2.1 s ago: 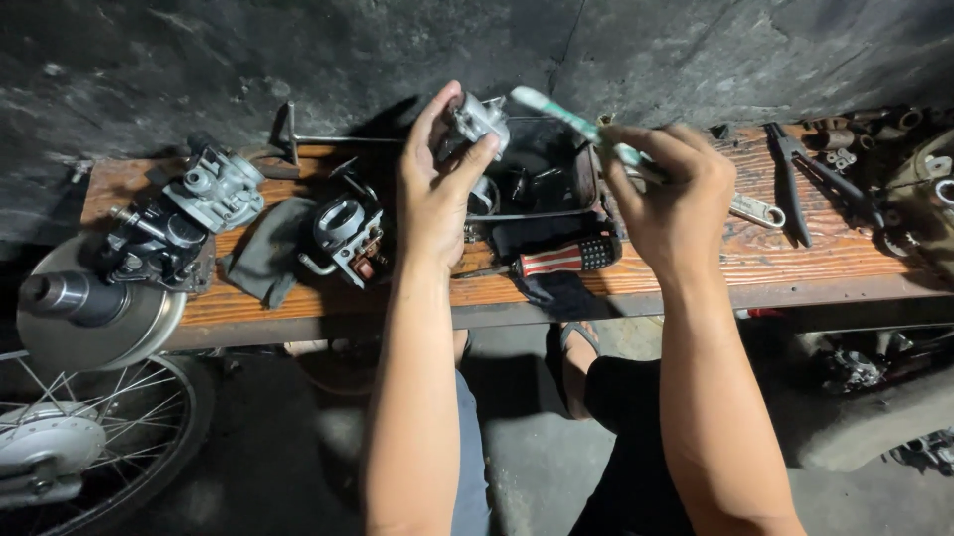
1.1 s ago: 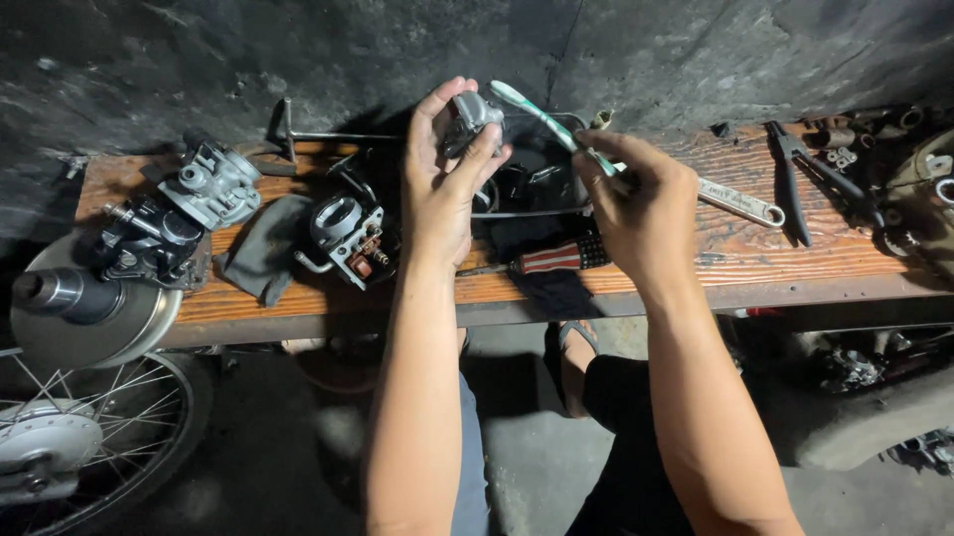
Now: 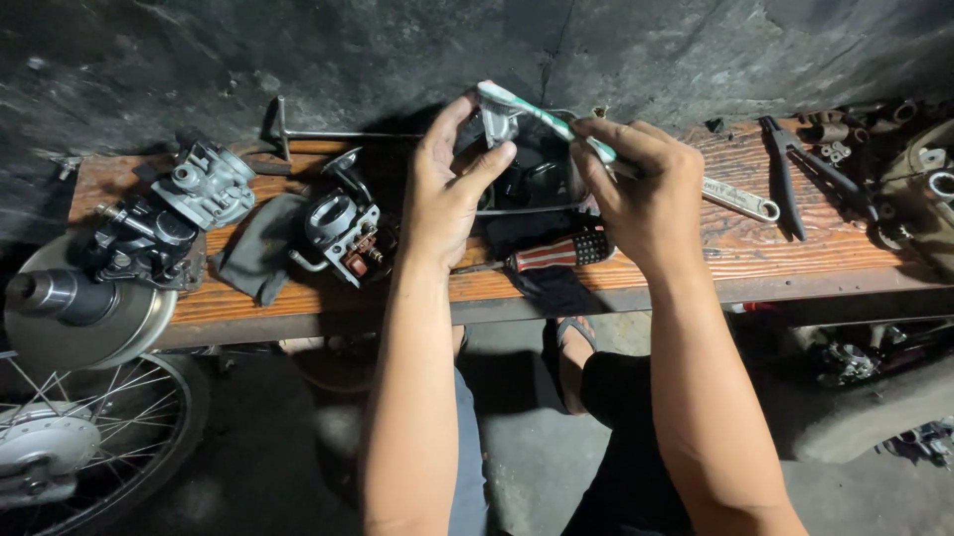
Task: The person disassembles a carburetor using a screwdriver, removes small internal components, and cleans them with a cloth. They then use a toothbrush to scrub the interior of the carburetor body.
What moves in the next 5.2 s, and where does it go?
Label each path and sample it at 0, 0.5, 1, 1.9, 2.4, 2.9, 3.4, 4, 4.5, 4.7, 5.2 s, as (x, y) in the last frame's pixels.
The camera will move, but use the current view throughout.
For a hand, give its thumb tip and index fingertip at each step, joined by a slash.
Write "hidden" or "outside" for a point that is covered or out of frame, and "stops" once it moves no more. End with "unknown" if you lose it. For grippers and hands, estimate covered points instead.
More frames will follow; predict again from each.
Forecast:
silver metal carburetor float bowl: (490, 124) (464, 114) (480, 123) (480, 120) (486, 126) (493, 123) (489, 120) (480, 128) (478, 128) (478, 128) (459, 120)
green and white toothbrush: (555, 124) (581, 127) (551, 143) (548, 149) (538, 146) (542, 141) (536, 144) (555, 132) (548, 132) (541, 135) (576, 136)
left hand: (507, 157)/(478, 102) (489, 138)/(458, 79) (507, 163)/(457, 81) (503, 164)/(460, 86) (510, 167)/(470, 91) (515, 163)/(476, 87) (515, 158)/(470, 90) (503, 142)/(468, 87) (474, 124)/(481, 100) (465, 109)/(475, 113) (431, 117)/(434, 78)
right hand: (580, 154)/(582, 127) (601, 149)/(605, 124) (583, 169)/(578, 140) (570, 178)/(568, 155) (562, 178)/(561, 154) (563, 171)/(568, 151) (558, 178)/(560, 162) (575, 166)/(578, 147) (568, 170)/(576, 161) (559, 162)/(563, 157) (590, 157)/(596, 138)

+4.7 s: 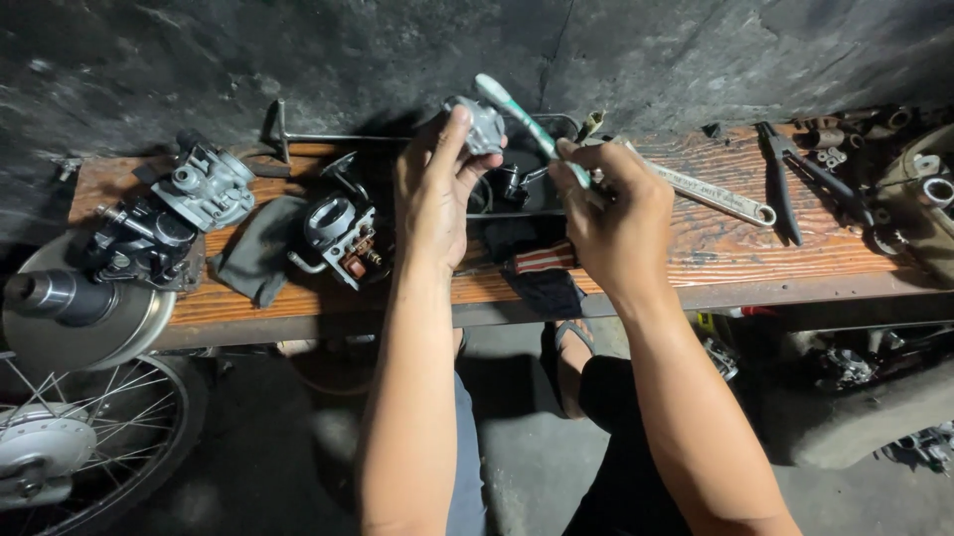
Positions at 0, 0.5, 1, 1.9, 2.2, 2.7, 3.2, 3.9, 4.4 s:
silver metal carburetor float bowl: (477, 127) (458, 119) (472, 116) (471, 122) (483, 115) (468, 119) (465, 120) (467, 124) (453, 107)
green and white toothbrush: (540, 134) (575, 135) (552, 144) (558, 141) (574, 129) (529, 174) (555, 137) (523, 136) (530, 134)
left hand: (465, 108)/(474, 112) (430, 116)/(434, 77) (469, 128)/(477, 92) (463, 121)/(472, 93) (468, 116)/(473, 83) (443, 120)/(457, 82) (429, 119)/(443, 80) (498, 147)/(463, 108) (421, 104)/(448, 119)
right hand: (557, 162)/(562, 156) (589, 157)/(595, 138) (580, 176)/(577, 152) (574, 174)/(578, 152) (588, 156)/(594, 144) (546, 184)/(545, 166) (587, 158)/(580, 147) (537, 155)/(541, 140) (546, 160)/(552, 146)

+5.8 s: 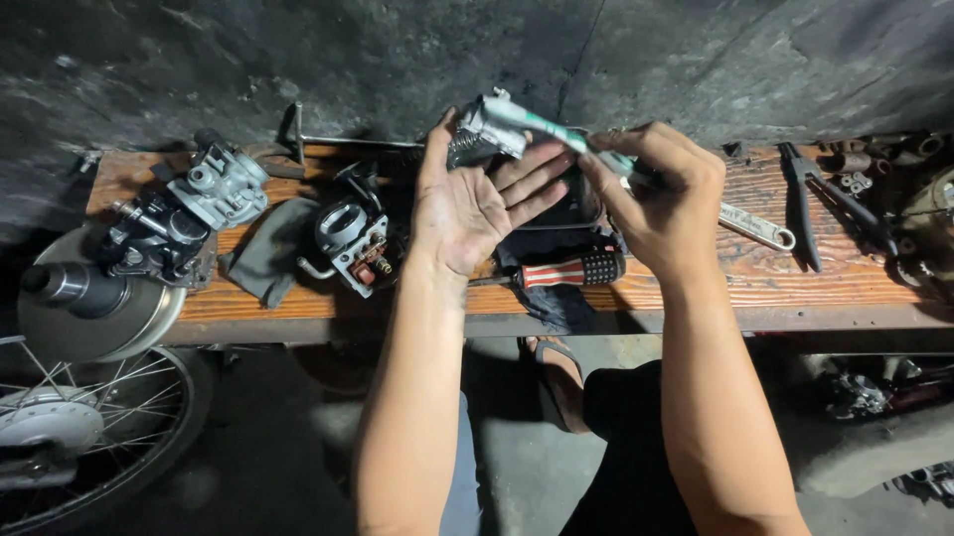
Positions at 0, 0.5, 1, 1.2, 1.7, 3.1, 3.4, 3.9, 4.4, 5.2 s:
silver metal carburetor float bowl: (487, 127) (481, 117) (493, 125) (493, 126) (487, 133) (493, 128) (499, 132) (511, 134) (514, 136) (504, 139)
green and white toothbrush: (568, 138) (575, 143) (553, 157) (569, 177) (605, 139) (574, 173) (607, 131) (584, 148) (585, 152) (577, 163)
left hand: (444, 107)/(523, 138) (443, 106)/(485, 106) (455, 128)/(496, 87) (452, 128)/(490, 85) (448, 133)/(488, 84) (533, 155)/(485, 88) (521, 162)/(493, 89) (534, 171)/(501, 95) (548, 169)/(509, 100) (469, 113)/(500, 84)
right hand: (581, 157)/(592, 142) (592, 162)/(599, 152) (572, 173)/(571, 151) (558, 175)/(559, 162) (625, 161)/(636, 146) (576, 180)/(575, 160) (633, 155)/(635, 133) (611, 166)/(608, 146) (605, 175)/(611, 150) (606, 182)/(606, 162)

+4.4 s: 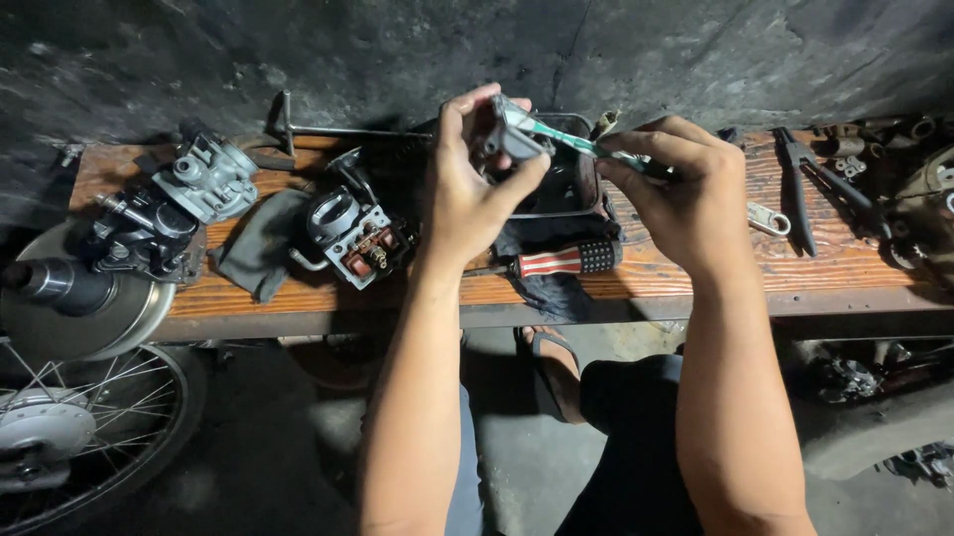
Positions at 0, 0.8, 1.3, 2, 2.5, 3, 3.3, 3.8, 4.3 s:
silver metal carburetor float bowl: (508, 130) (499, 133) (483, 132) (464, 126) (467, 121) (475, 127) (477, 130) (480, 114) (493, 111)
green and white toothbrush: (581, 146) (573, 157) (555, 160) (543, 169) (536, 165) (534, 170) (533, 166) (553, 157) (559, 162)
left hand: (543, 163)/(503, 93) (462, 107)/(494, 77) (444, 105)/(493, 89) (414, 115)/(434, 67) (423, 102)/(453, 77) (449, 110)/(449, 108) (447, 108)/(442, 80) (439, 107)/(478, 84) (460, 107)/(483, 73)
right hand: (601, 169)/(608, 144) (602, 176)/(602, 156) (590, 181)/(582, 163) (572, 198)/(575, 175) (565, 198)/(575, 179) (562, 197)/(565, 180) (563, 191)/(566, 176) (576, 186)/(584, 171) (583, 192)/(588, 170)

